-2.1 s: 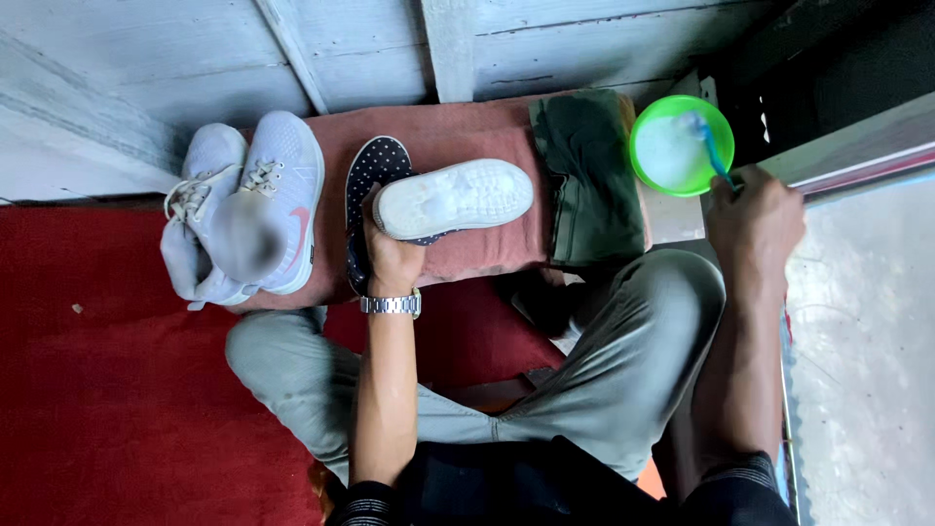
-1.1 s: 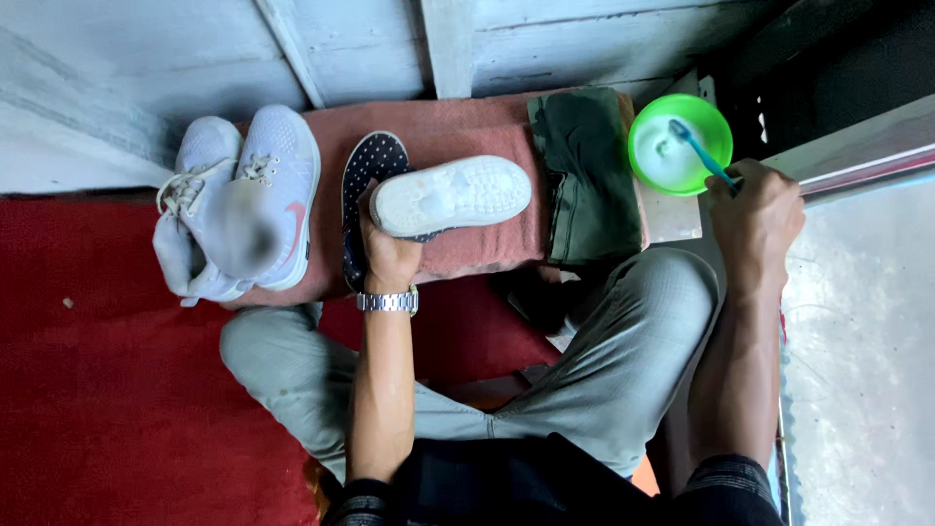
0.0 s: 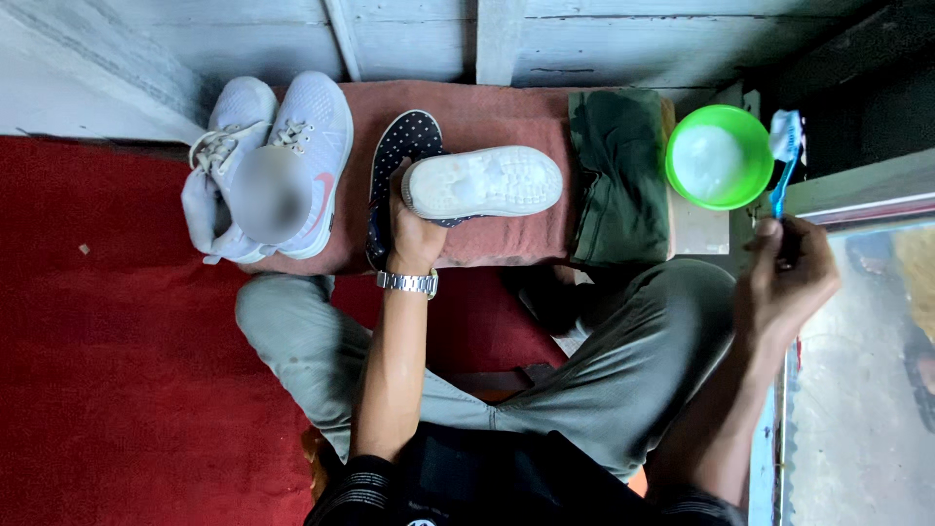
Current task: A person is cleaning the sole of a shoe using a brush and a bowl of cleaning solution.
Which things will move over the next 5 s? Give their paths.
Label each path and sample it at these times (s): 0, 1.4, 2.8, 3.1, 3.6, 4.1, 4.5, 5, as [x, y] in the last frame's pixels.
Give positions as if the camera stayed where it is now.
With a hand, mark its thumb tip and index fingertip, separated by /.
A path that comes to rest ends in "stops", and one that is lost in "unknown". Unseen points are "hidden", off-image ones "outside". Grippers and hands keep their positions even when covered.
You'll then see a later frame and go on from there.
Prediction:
blue toothbrush: [782, 181] [459, 225] [472, 223] [472, 228] [471, 223] [511, 215] [514, 211] [521, 212]
left hand: [459, 195]/[412, 162] [404, 170]/[412, 165] [405, 170]/[412, 168] [401, 169]/[410, 169] [403, 165]/[410, 168] stops
right hand: [773, 222]/[764, 224] [472, 252]/[465, 247] [486, 252]/[480, 248] [487, 258]/[481, 250] [485, 256]/[479, 248] [521, 243]/[515, 240] stops

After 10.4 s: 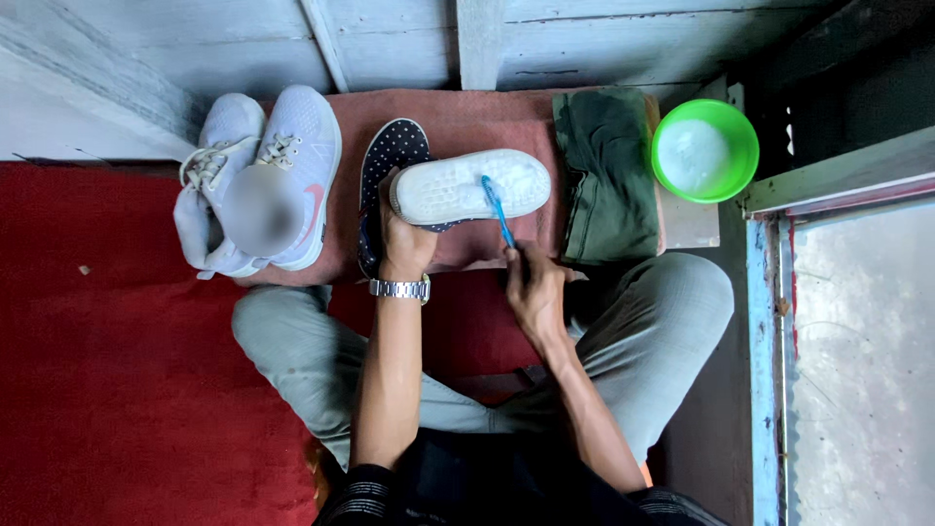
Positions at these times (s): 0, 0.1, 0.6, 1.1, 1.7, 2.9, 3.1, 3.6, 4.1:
blue toothbrush: [503, 224] [527, 215] [505, 221] [532, 216] [531, 220] [516, 227] [547, 214] [520, 216] [523, 205]
right hand: [516, 246]/[509, 246] [531, 242]/[522, 241] [512, 247]/[506, 253] [537, 238]/[531, 244] [539, 241]/[534, 248] [526, 252]/[521, 257] [545, 241]/[541, 244] [534, 245]/[527, 243] [523, 233]/[516, 232]

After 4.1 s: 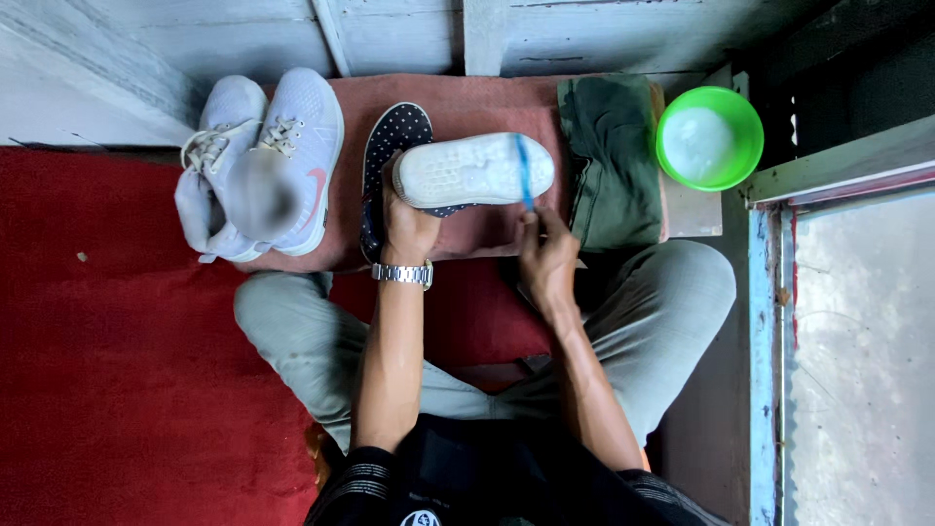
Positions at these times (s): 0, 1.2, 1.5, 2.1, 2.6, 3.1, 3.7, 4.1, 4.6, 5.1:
blue toothbrush: [527, 188] [483, 194] [526, 189] [526, 199] [498, 206] [534, 197] [541, 195] [547, 205] [539, 203] [532, 208]
right hand: [527, 217]/[520, 216] [501, 220]/[498, 216] [536, 220]/[532, 222] [526, 230]/[524, 228] [511, 234]/[508, 234] [534, 228]/[527, 232] [538, 226]/[534, 225] [547, 231]/[542, 232] [544, 231]/[538, 232] [537, 234]/[534, 236]

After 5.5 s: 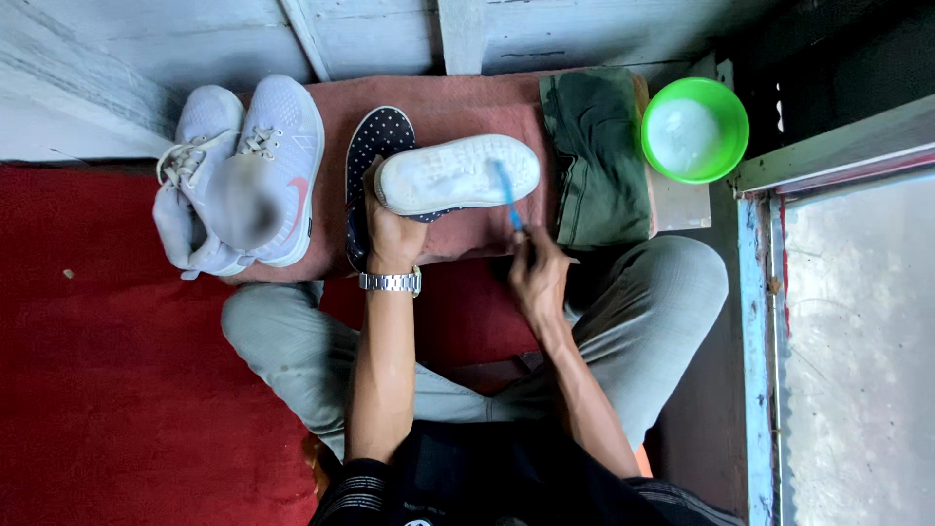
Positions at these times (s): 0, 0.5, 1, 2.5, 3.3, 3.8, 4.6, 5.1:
left hand: [383, 157]/[402, 158] [362, 161]/[377, 158] [363, 158]/[381, 155] [371, 151]/[397, 144] stops

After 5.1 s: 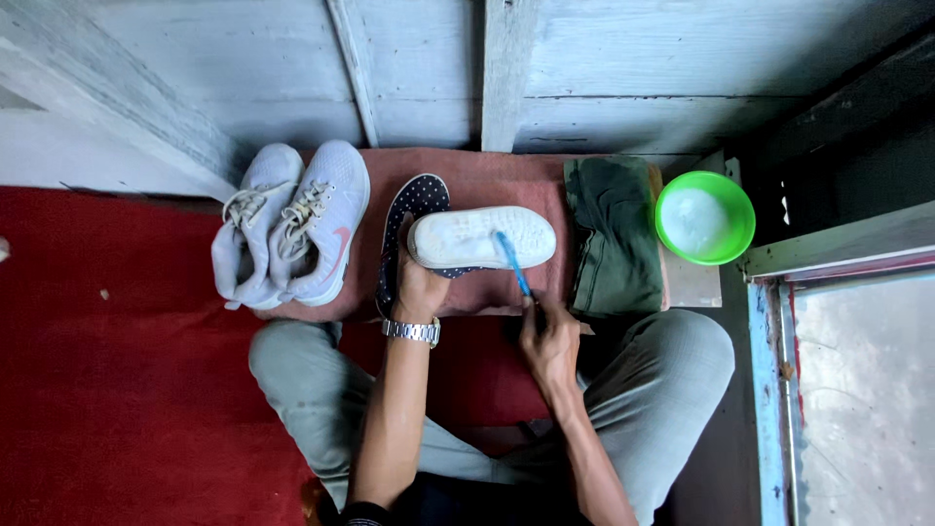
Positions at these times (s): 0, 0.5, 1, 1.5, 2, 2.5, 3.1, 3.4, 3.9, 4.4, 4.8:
blue toothbrush: [517, 273] [533, 265] [522, 271] [517, 271] [526, 271] [517, 271] [519, 274] [529, 268] [516, 277] [540, 265] [532, 269]

